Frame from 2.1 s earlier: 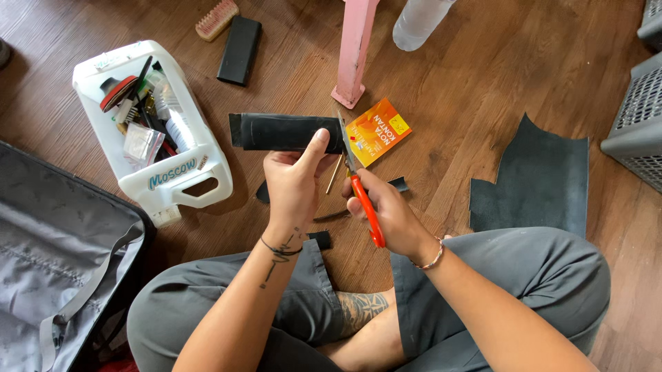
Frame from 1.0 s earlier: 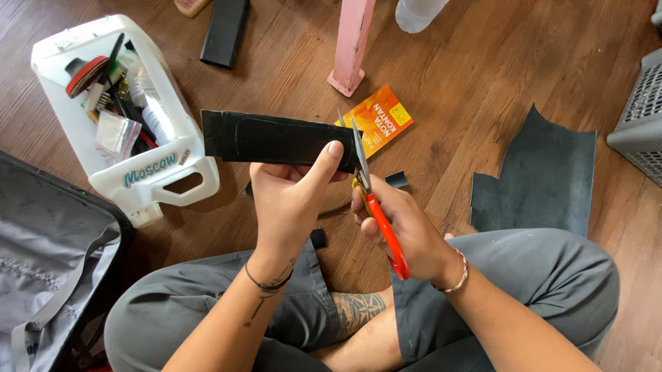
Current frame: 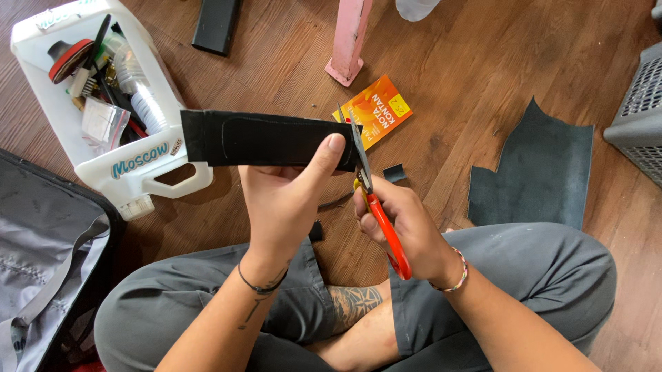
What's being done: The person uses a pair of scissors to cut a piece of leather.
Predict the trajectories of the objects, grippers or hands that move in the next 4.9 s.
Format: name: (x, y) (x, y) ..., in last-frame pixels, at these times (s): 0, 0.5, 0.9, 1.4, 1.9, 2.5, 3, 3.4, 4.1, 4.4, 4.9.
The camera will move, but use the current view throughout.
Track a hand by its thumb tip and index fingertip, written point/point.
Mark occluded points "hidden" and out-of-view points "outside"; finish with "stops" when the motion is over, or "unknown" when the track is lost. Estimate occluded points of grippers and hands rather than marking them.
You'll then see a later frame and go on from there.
red and yellow handled scissors: (371, 195) (373, 196) (373, 196) (374, 196) (377, 196) (380, 198) (382, 198) (383, 199) (386, 203) stops
black leather strip with traced outline: (269, 141) (275, 145) (279, 144) (279, 144) (283, 145) (285, 145) (283, 145) (282, 142) (278, 137) (271, 132) (282, 136)
left hand: (334, 139)/(328, 134) (339, 144)/(332, 138) (341, 143)/(338, 142) (343, 144)/(337, 139) (346, 146)/(340, 141) (349, 149)/(341, 144) (349, 150)/(345, 163) (350, 148)/(341, 165) (346, 153)/(334, 162) (342, 153)/(326, 158) (348, 163)/(327, 173)
right hand: (359, 214)/(359, 219) (362, 210)/(362, 217) (362, 209)/(359, 218) (362, 208)/(366, 222) (365, 209)/(362, 222) (370, 215)/(368, 225) (377, 222)/(375, 221) (376, 221)/(380, 223) (380, 229)/(393, 232) (379, 229)/(396, 233) (379, 233)/(386, 232)

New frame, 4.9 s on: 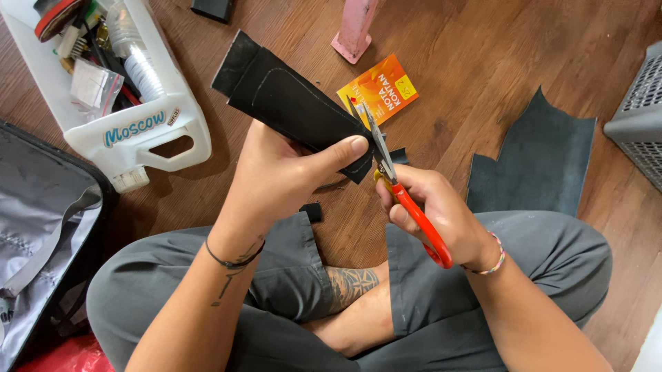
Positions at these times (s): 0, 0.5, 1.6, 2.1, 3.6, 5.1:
red and yellow handled scissors: (396, 185) (394, 189) (387, 188) (385, 192) stops
black leather strip with traced outline: (294, 105) (286, 101) (302, 97) (293, 97) (298, 103) (309, 109)
left hand: (362, 138)/(339, 147) (354, 142)/(339, 134) (347, 135)/(335, 150) (339, 135)/(316, 153) (346, 143)/(335, 148) (346, 135)/(333, 151)
right hand: (392, 211)/(394, 212) (389, 212)/(404, 216) (387, 211)/(387, 218) (382, 218)/(392, 220) (381, 219)/(393, 228) (381, 218)/(388, 224)

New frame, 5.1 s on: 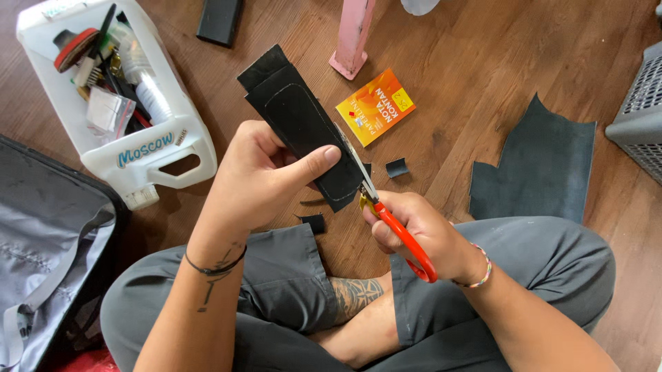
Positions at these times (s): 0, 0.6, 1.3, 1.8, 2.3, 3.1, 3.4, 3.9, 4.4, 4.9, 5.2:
red and yellow handled scissors: (378, 204) (380, 211) (385, 230) (389, 236) (386, 240) (397, 238) (392, 233) (393, 229) (389, 228) (397, 233) (395, 228)
black leather strip with traced outline: (302, 127) (310, 150) (306, 160) (316, 172) (312, 174) (323, 180) (322, 173) (335, 181) (328, 180) (333, 184) (331, 176)
left hand: (338, 150)/(327, 165) (334, 161)/(321, 181) (339, 175)/(335, 185) (349, 190)/(346, 197) (350, 190)/(343, 199) (359, 195)/(350, 204) (332, 179)/(310, 200) (352, 177)/(345, 182) (349, 178)/(341, 183) (354, 183)/(342, 189) (348, 179)/(337, 190)
right hand: (374, 227)/(384, 232) (371, 233)/(388, 236) (381, 258)/(392, 250) (381, 270)/(401, 252) (373, 265)/(404, 257) (398, 270)/(404, 258) (383, 260)/(401, 253) (389, 250)/(401, 249) (382, 248)/(390, 250) (378, 250)/(392, 253) (382, 250)/(386, 252)

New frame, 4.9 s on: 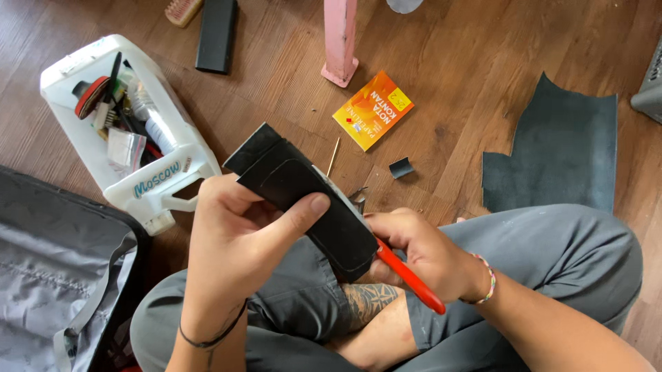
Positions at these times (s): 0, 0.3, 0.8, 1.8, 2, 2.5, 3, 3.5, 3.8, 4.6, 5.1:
red and yellow handled scissors: (379, 243) (376, 237) (377, 241) (384, 248) (381, 246) (384, 242) (385, 240) (393, 249) (392, 252) (397, 253) (390, 253)
black leather strip with traced outline: (306, 203) (305, 195) (312, 202) (316, 208) (313, 210) (323, 212) (322, 204) (334, 218) (332, 219) (354, 240) (351, 246)
left hand: (325, 199)/(315, 206) (320, 196)/(313, 207) (317, 187)/(317, 190) (321, 192)/(318, 202) (318, 193)/(318, 201) (329, 195)/(322, 214) (311, 176)/(296, 211) (325, 183)/(310, 211) (323, 185)/(322, 193) (344, 200)/(308, 237) (341, 207)/(332, 227)
right hand: (360, 261)/(377, 263) (361, 261)/(372, 262) (347, 270)/(357, 262) (353, 264)/(352, 264) (355, 267)/(355, 262) (350, 265)/(348, 261) (353, 260)/(365, 259) (354, 277)/(355, 258) (349, 276)/(362, 262) (354, 271)/(357, 261) (356, 307)/(377, 272)

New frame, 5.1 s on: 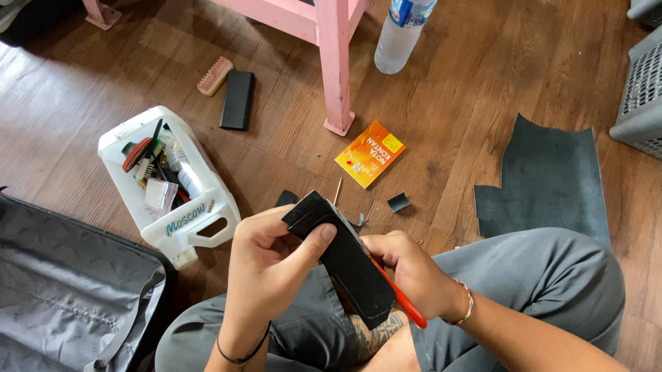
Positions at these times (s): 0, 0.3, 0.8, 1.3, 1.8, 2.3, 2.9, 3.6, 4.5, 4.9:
red and yellow handled scissors: (376, 265) (372, 261) (372, 261) (376, 266) (377, 270) (378, 238) (364, 236) (355, 248) (364, 249) (367, 249)
black leather strip with traced outline: (342, 258) (338, 262) (340, 265) (327, 275) (319, 282) (334, 228) (319, 215) (306, 229) (317, 241) (312, 239)
left hand: (333, 226)/(327, 243) (331, 230)/(319, 249) (334, 233)/(314, 257) (327, 239)/(290, 265) (324, 245)/(310, 264) (326, 195)/(326, 219) (362, 242)/(358, 221) (326, 227)/(317, 232) (335, 217)/(339, 252) (332, 217)/(348, 263)
right hand: (348, 308)/(367, 283) (349, 275)/(371, 279) (361, 274)/(367, 278) (358, 290)/(387, 277) (358, 295)/(387, 281) (368, 257)/(379, 266) (349, 250)/(365, 259) (338, 267)/(361, 270) (353, 271)/(360, 265) (359, 271)/(376, 269)

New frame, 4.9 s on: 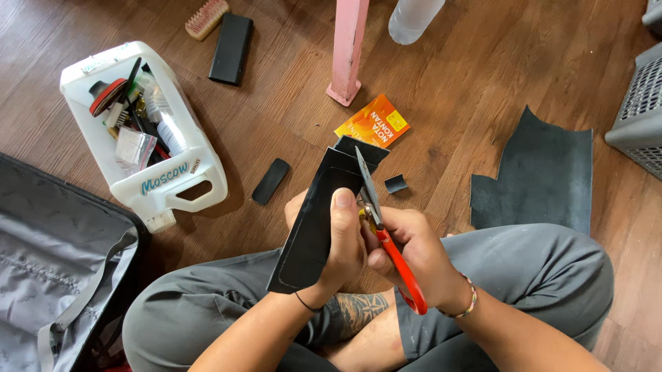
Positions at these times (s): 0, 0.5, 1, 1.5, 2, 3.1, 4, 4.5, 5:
black leather strip with traced outline: (321, 215) (304, 216) (296, 217) (294, 214) (296, 211) (289, 212) (303, 218) (296, 217) (296, 217)
left hand: (347, 192)/(357, 244) (332, 184)/(339, 230) (327, 181)/(332, 227) (322, 178)/(334, 207) (329, 169)/(329, 217) (329, 172)/(329, 218) (349, 182)/(340, 232) (348, 180)/(339, 229) (349, 185)/(336, 228)
right hand: (375, 256)/(384, 253) (364, 259)/(387, 257) (365, 265)/(391, 258) (357, 258)/(381, 259) (359, 250)/(372, 255) (362, 252)/(380, 258) (364, 252)/(375, 257) (366, 260)/(378, 257) (366, 258)/(383, 259)

